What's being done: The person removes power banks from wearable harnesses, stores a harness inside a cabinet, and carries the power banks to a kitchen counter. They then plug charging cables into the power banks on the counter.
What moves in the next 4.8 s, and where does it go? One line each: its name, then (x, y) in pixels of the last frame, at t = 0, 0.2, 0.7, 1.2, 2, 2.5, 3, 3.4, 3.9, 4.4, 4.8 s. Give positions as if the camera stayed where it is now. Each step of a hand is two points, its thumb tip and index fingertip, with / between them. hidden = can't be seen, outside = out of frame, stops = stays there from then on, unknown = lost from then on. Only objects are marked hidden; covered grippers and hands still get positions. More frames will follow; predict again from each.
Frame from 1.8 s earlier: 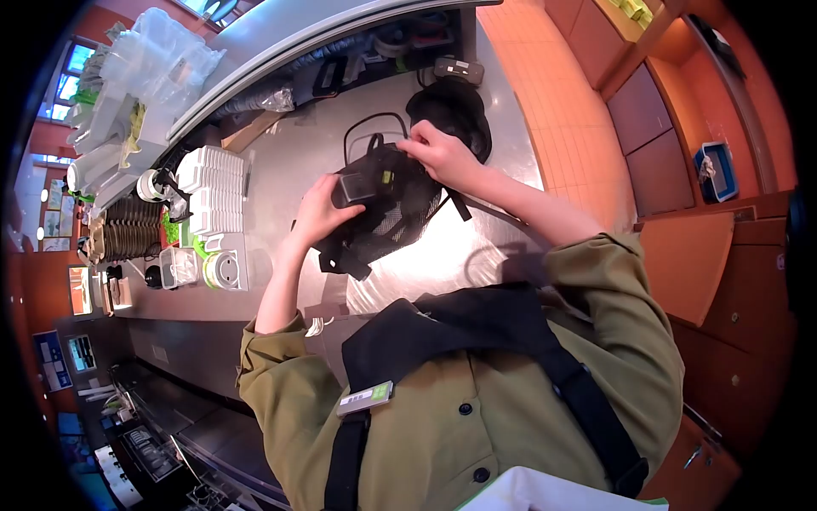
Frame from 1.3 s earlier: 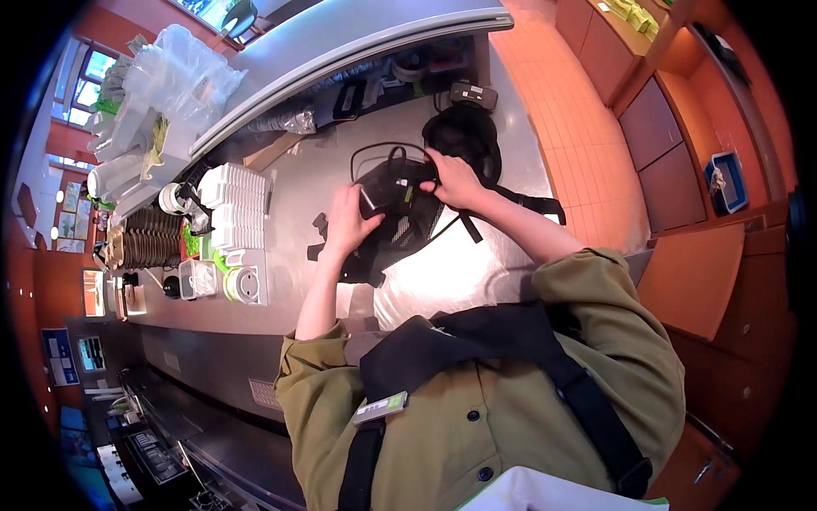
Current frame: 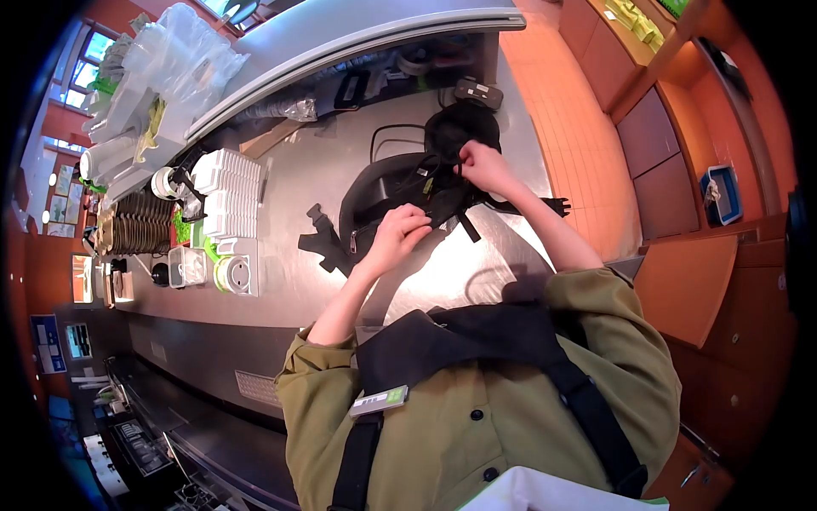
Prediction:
black mesh harness pouch: (398, 198) (391, 201) (371, 217) (362, 229) (358, 219) (357, 227) stops
gray power bank with display: hidden hidden hidden hidden (381, 245) (391, 250) (383, 257) (374, 261) (378, 266) (371, 249) (394, 269)
left hand: (425, 230)/(426, 221) (426, 245)/(430, 231) (379, 251)/(384, 243) (375, 262)/(373, 256) (384, 268)/(365, 239) (388, 272)/(373, 241) (372, 283)/(355, 247) (359, 275)/(359, 268) (391, 285)/(372, 252) (385, 279)/(367, 259) (413, 300)/(386, 267)
right hand: (463, 160)/(466, 155) (433, 173)/(429, 155) (385, 211)/(368, 197) (364, 219)/(348, 187) (407, 258)/(384, 228) (408, 263)/(397, 224) (410, 266)/(400, 226) (403, 275)/(395, 240) (392, 288)/(379, 250) (391, 220)/(392, 216) (395, 236)/(393, 234)

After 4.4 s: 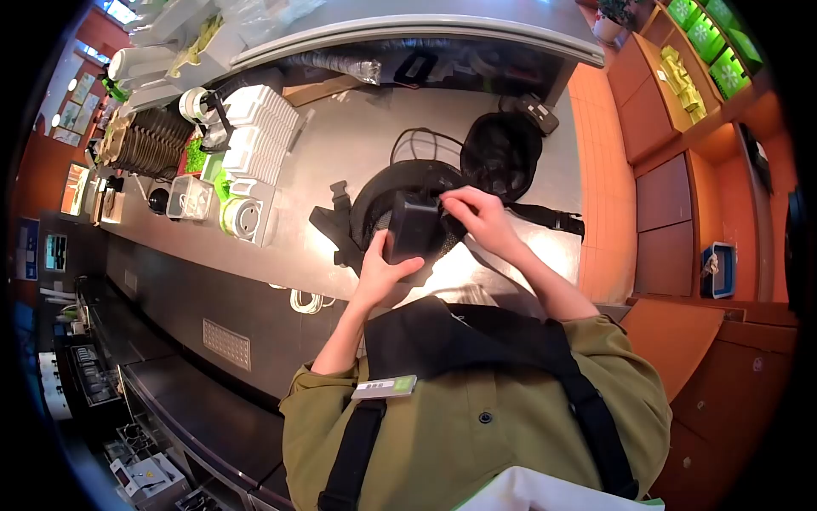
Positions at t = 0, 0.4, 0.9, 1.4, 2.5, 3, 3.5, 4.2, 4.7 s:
black mesh harness pouch: (389, 192) (389, 192) (389, 192) (389, 192) (416, 208) (410, 189) (396, 159) (399, 190) (405, 168)
gray power bank with display: (412, 227) (433, 253) (457, 272) (480, 287) (478, 280) stops
black cap with wired camera: (502, 153) (502, 153) (502, 153) (502, 153) (566, 126) (679, 140) (662, 192) (750, 176) hidden
left hand: (420, 261)/(403, 237) (445, 289)/(422, 249) (469, 299)/(451, 253) (478, 303)/(478, 267) (378, 173)/(390, 162) (375, 161)/(374, 145) (372, 126)/(379, 130) (367, 217)/(377, 214) (415, 199)/(413, 181)
right hand: (449, 203)/(447, 200) (452, 220)/(448, 218) (480, 244)/(475, 248) (538, 211)/(535, 209) (600, 137)/(596, 128) (698, 154)/(700, 147) (676, 203)/(682, 196) (756, 182)/(763, 188) unknown

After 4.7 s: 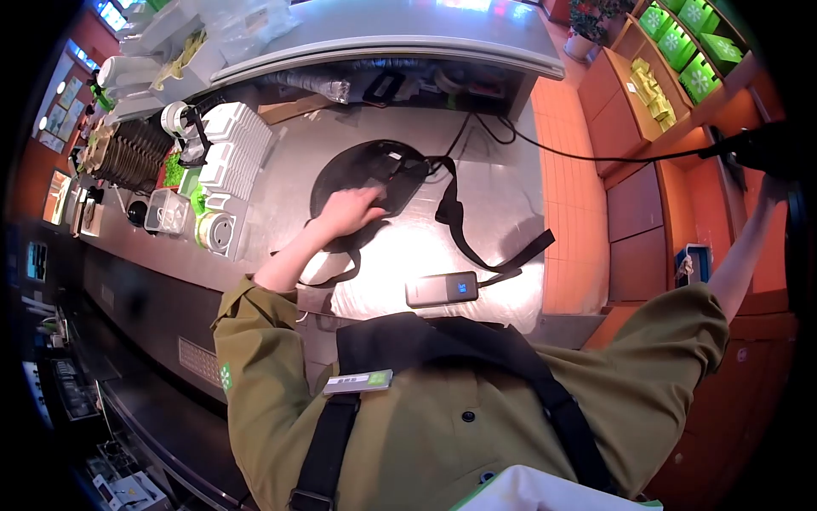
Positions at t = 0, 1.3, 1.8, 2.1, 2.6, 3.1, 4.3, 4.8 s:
black mesh harness pouch: (368, 181) (348, 197) (332, 196) (326, 193) (328, 201) (353, 202) (363, 194) (352, 192)
black cap with wired camera: (770, 148) (391, 183) (370, 194) (367, 192) (366, 201) (411, 159) (381, 183) (369, 199)
left hand: (378, 212)/(377, 195) (339, 219)/(349, 181) (349, 227)/(353, 197) (332, 236)/(340, 201) (316, 228)/(311, 219) (328, 227)/(331, 205) (332, 187)/(334, 162) (326, 186)/(328, 171)
right hand: (766, 160)/(772, 163) (422, 164)/(422, 145) (362, 200)/(385, 208) (375, 144)/(387, 159) (418, 176)/(410, 183) (456, 193)/(446, 192) (368, 226)/(369, 208) (364, 169)/(363, 164)

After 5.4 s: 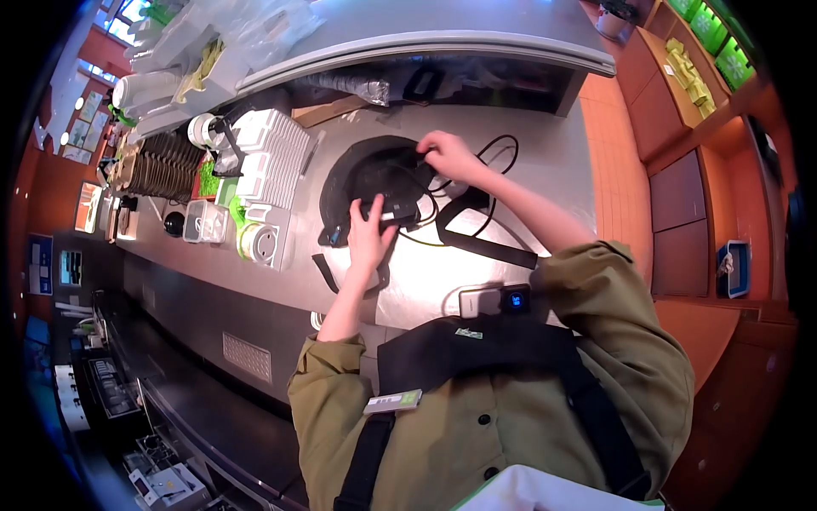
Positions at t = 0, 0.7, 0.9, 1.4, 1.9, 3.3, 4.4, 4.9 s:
black mesh harness pouch: (368, 185) (369, 171) (369, 171) (367, 181) (365, 207) (401, 224) (416, 220) (437, 197)
black cap with wired camera: (387, 189) (383, 174) (383, 173) (366, 177) (357, 199) (402, 222) (422, 238) (441, 219)
left hand: (391, 228)/(378, 195) (384, 210)/(359, 186) (382, 210)/(359, 186) (372, 221)/(354, 204) (416, 234)/(413, 222) (426, 269)/(433, 254) (415, 271)/(411, 263) (429, 245)/(426, 233)
right hand: (427, 156)/(419, 144) (478, 198)/(459, 171) (498, 183)/(493, 172) (420, 137)/(420, 156) (395, 151)/(386, 168) (447, 239)/(453, 228) (428, 228)/(424, 223) (447, 212)/(438, 203)

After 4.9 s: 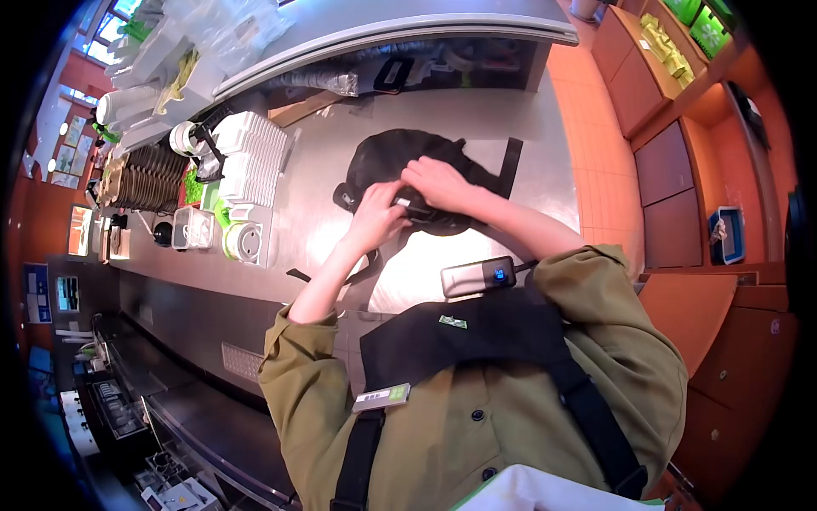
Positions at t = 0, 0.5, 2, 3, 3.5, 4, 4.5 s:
black mesh harness pouch: (408, 176) (434, 153) (436, 164) (422, 174) (479, 43) hidden (628, 430)
left hand: (405, 225)/(400, 212) (445, 199)/(441, 192) (372, 176)/(379, 179) (369, 194)/(382, 184) (351, 50)/(376, 43) unknown
right hand: (420, 191)/(411, 183) (455, 171)/(457, 169) (523, 157)/(518, 156) (476, 186)/(470, 172) (586, 109)/(588, 87) unknown

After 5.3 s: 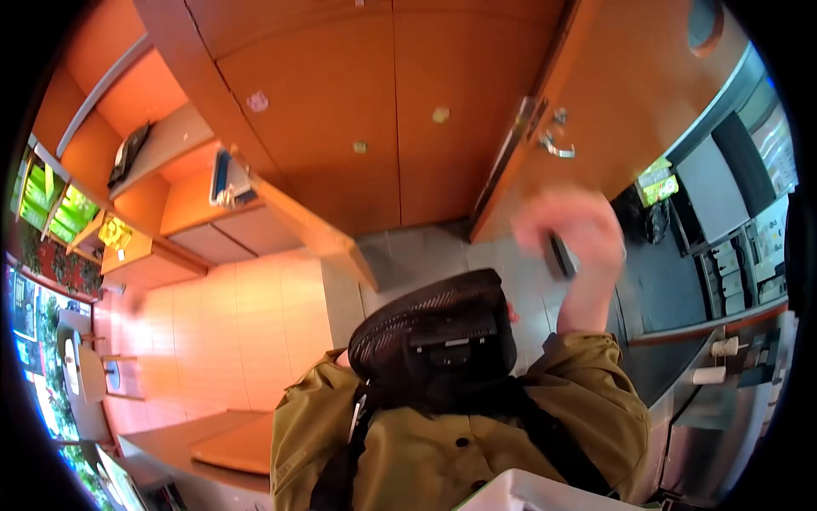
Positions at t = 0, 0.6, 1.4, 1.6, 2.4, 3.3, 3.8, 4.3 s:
black mesh harness pouch: (434, 342) (366, 180) (336, 151) (335, 164) (364, 165) (401, 197) (422, 161) (479, 124)
wooden cabinet door with cat sticker: (319, 128) (319, 128) (310, 113) (312, 114) (321, 138) (257, 160) stops
plain wooden cabinet door: (460, 121) (460, 121) (460, 121) (460, 121) (460, 121) (500, 125) (532, 138) (551, 150)
left hand: (416, 296)/(431, 291) (376, 152)/(389, 158) (346, 132)/(351, 143) (344, 143)/(352, 153) (386, 132)/(399, 138) (418, 151)/(434, 158) (452, 124)/(464, 133) (474, 89)/(481, 99)
right hand: (559, 230)/(520, 205) (372, 33)/(376, 14) (369, 19)/(375, 12) (369, 19)/(375, 12) (380, 83)/(379, 76) (456, 165)/(454, 160) (483, 197)/(483, 186) (495, 150)/(488, 153)

